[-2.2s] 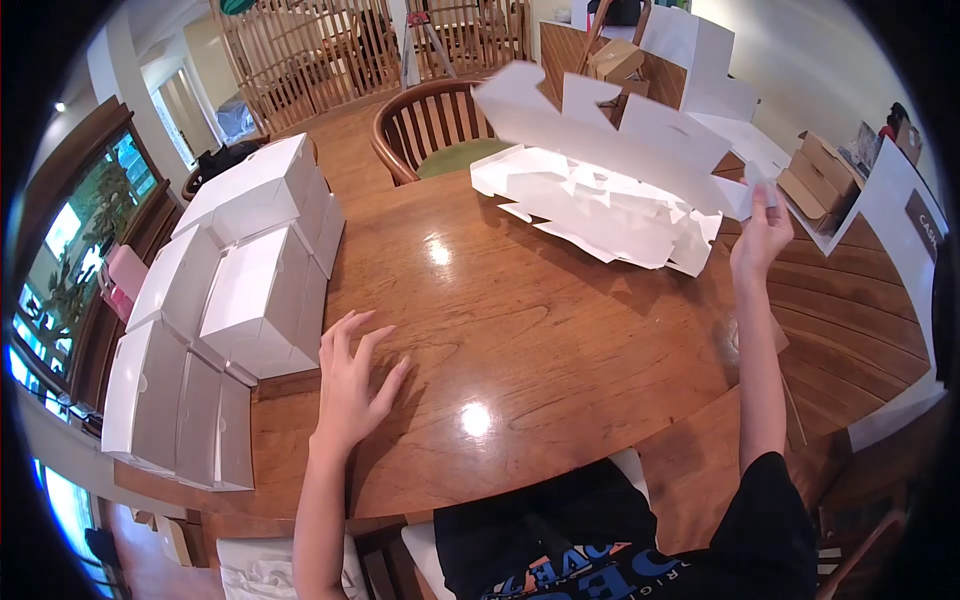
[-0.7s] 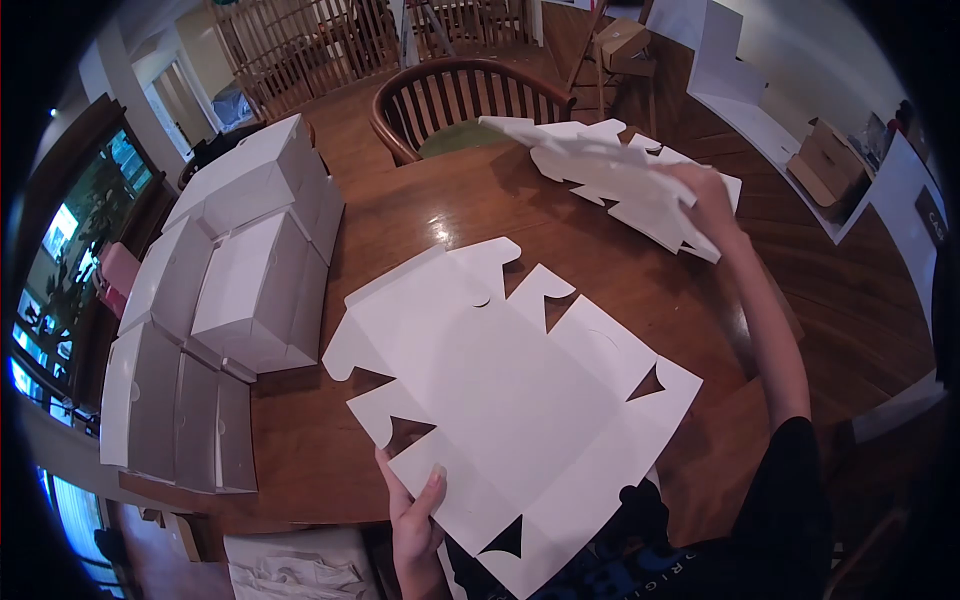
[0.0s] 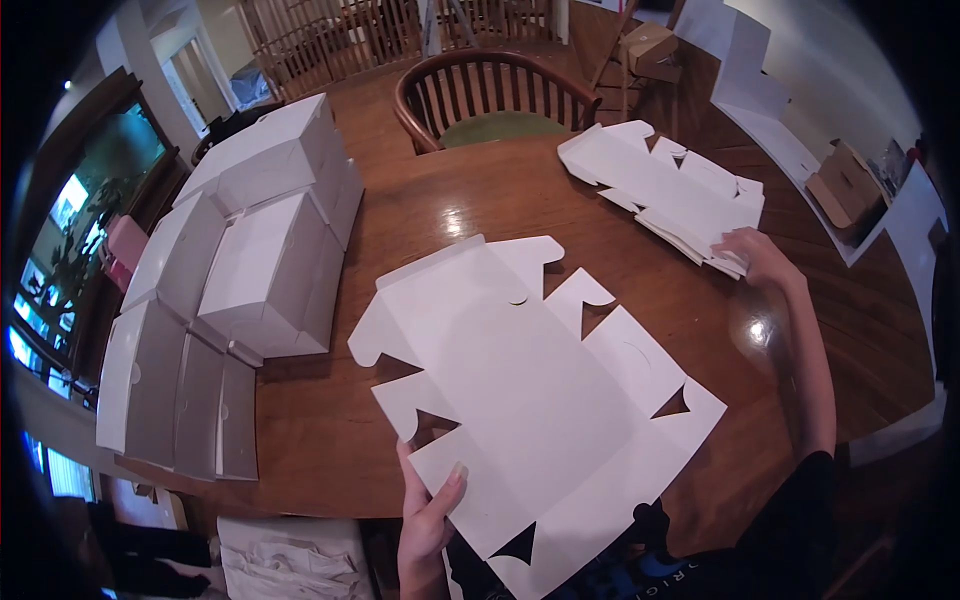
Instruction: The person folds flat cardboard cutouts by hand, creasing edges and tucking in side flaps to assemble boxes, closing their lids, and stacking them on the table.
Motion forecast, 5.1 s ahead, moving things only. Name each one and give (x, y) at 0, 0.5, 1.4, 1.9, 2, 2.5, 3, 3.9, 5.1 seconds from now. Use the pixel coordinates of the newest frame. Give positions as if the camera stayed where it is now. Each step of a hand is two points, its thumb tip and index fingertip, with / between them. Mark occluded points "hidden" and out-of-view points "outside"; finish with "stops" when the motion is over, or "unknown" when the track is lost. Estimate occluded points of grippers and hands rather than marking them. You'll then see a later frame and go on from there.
white cardboard box cutout: (525, 397) (506, 380) (521, 379) (523, 370) (520, 369) (526, 364) (528, 351) (543, 359) (543, 335)
left hand: (454, 469)/(410, 421) (426, 426)/(360, 380) (462, 471)/(459, 381) (552, 476)/(529, 394) (547, 473)/(525, 388) (370, 522)/(374, 441) (581, 483)/(533, 397) (358, 421)/(387, 383) (460, 244)/(428, 214)
right hand: (750, 271)/(716, 248) (695, 399)/(704, 395) (693, 388)/(630, 328) (670, 413)/(589, 360) (655, 401)/(585, 358) (751, 362)/(691, 344) (641, 456)/(602, 371) (729, 295)/(684, 281) (585, 191)/(539, 203)

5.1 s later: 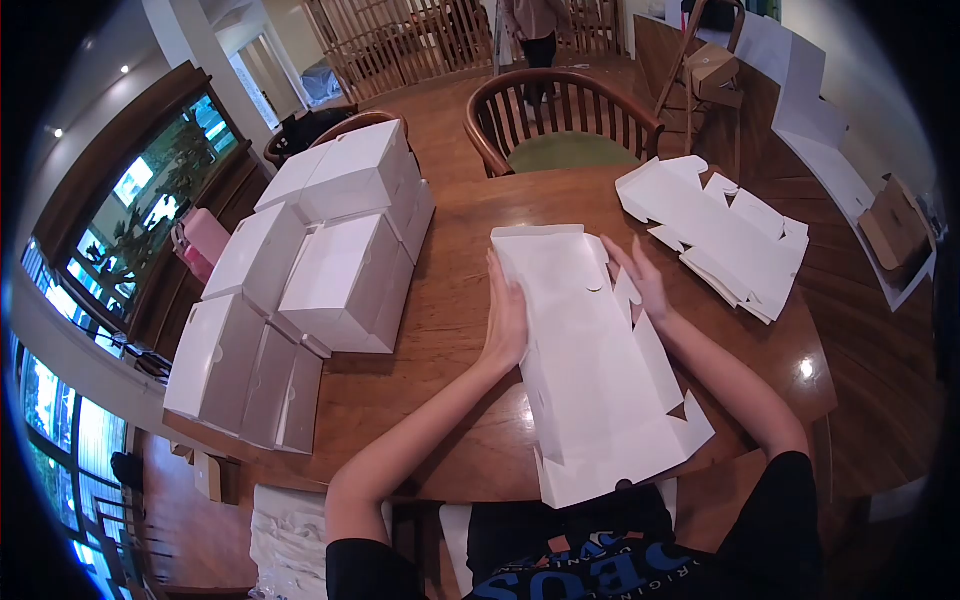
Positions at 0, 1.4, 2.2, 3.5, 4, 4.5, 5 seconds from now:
white cardboard box cutout: (582, 360) (585, 366) (591, 368) (523, 395) stops
left hand: (516, 274)/(491, 243) (429, 294)/(443, 271) (549, 431)/(555, 429) (569, 452)/(587, 448) (530, 455)/(590, 442) (532, 456)/(590, 451) (537, 454)/(582, 449)
right hand: (631, 233)/(591, 239) (711, 265)/(706, 276) (640, 471)/(651, 468) (616, 451)/(601, 445) (605, 458)/(588, 449) (604, 466)/(592, 461) (583, 470)/(573, 459)

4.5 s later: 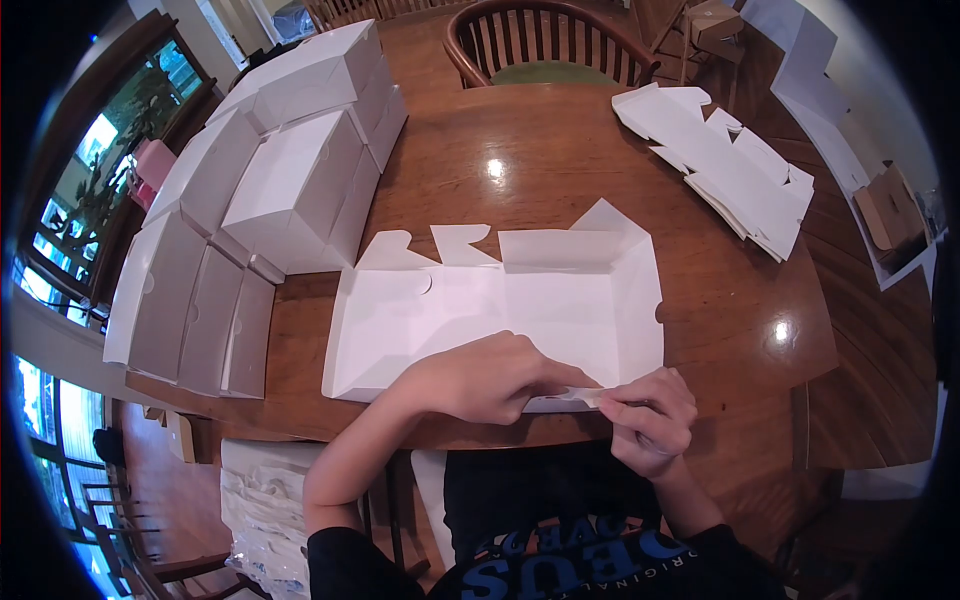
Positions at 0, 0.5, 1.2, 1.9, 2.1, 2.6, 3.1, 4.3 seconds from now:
white cardboard box cutout: (502, 315) (502, 313) (496, 318) (499, 317) (499, 314) (502, 298) (505, 295) (526, 290)
left hand: (523, 393)/(594, 386) (528, 390)/(584, 384) (472, 430)/(443, 397) (475, 411)/(470, 406) (497, 412)/(490, 410) (518, 411)/(516, 405) (523, 406)/(517, 408) (590, 420)/(613, 416)
right hand: (610, 407)/(600, 400) (585, 411)/(575, 397) (605, 396)/(574, 379) (605, 405)/(573, 386) (603, 411)/(571, 390) (597, 416)/(568, 400) (598, 418)/(567, 405) (599, 392)/(618, 384)

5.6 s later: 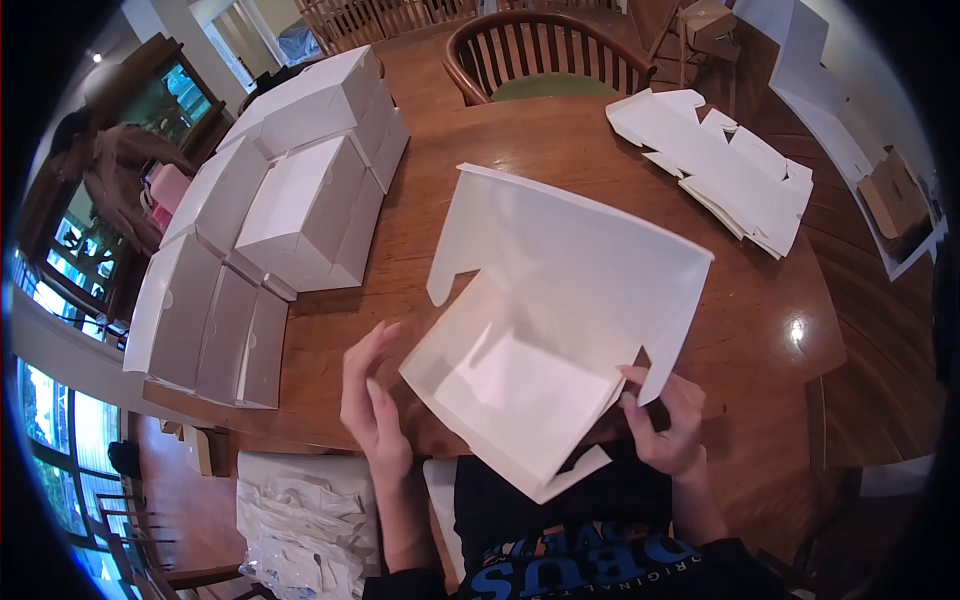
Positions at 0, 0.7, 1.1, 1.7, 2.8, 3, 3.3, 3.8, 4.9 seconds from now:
white cardboard box cutout: (547, 330) (552, 326) (556, 326) (523, 342) stops
left hand: (389, 377)/(402, 329) (526, 473)/(526, 469) (531, 472)/(527, 462) (539, 474)/(538, 469) (496, 457)/(494, 464) (503, 458)/(506, 462) (503, 470)/(511, 473) (508, 462)/(520, 456) (512, 464)/(528, 455)
right hand: (625, 393)/(622, 369) (619, 414)/(628, 408) (618, 414)/(626, 413) (590, 451)/(573, 438) (590, 445)/(574, 430) (591, 447)/(576, 430) (589, 450)/(575, 430) (590, 448)/(571, 430) (583, 442)/(579, 443)

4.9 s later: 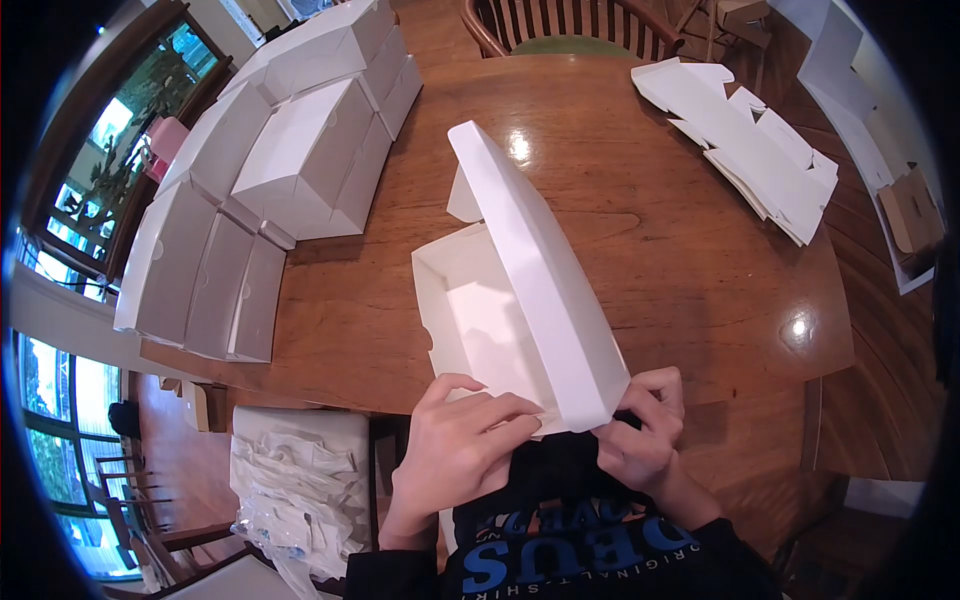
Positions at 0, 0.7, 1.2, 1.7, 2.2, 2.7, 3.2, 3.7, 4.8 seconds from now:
left hand: (513, 433)/(530, 424) (525, 428)/(545, 413) (537, 433)/(545, 417) (532, 427)/(526, 427) (526, 430)/(526, 425) (523, 429)/(535, 418) (494, 449)/(501, 452) (477, 437)/(497, 433) (516, 438)/(526, 431)
right hand: (589, 414)/(585, 415) (601, 409)/(596, 399) (604, 419)/(599, 406) (595, 426)/(594, 414) (594, 434)/(590, 412) (598, 425)/(591, 409) (609, 411)/(594, 386) (602, 412)/(583, 396) (594, 416)/(582, 408)

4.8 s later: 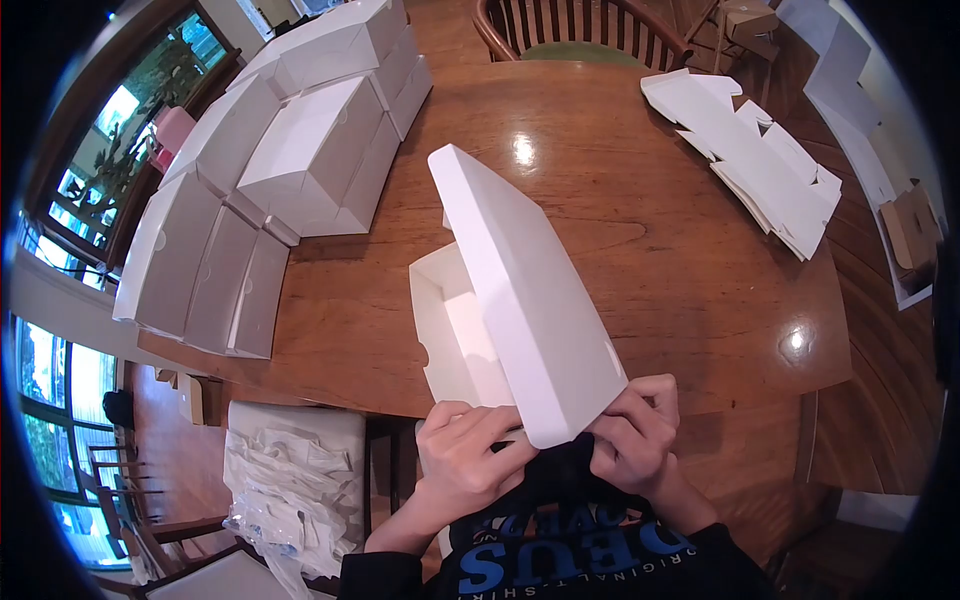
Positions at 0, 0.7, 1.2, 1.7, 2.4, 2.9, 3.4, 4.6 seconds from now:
white cardboard box cutout: (518, 312) (515, 314) (545, 294) (550, 281) (548, 281) (526, 318) (525, 330) (551, 339)
left hand: (518, 443)/(528, 436) (522, 438)/(537, 427) (519, 440)/(532, 423) (517, 417)/(517, 407) (534, 424)/(538, 400) (437, 360)/(407, 285) (392, 360)/(413, 317) (442, 383)/(423, 321)
right hand: (595, 424)/(585, 415) (599, 422)/(586, 421) (569, 434)/(579, 412) (563, 420)/(551, 412) (588, 406)/(585, 397) (644, 403)/(660, 326) (673, 302)/(664, 310) (644, 347)/(648, 291)

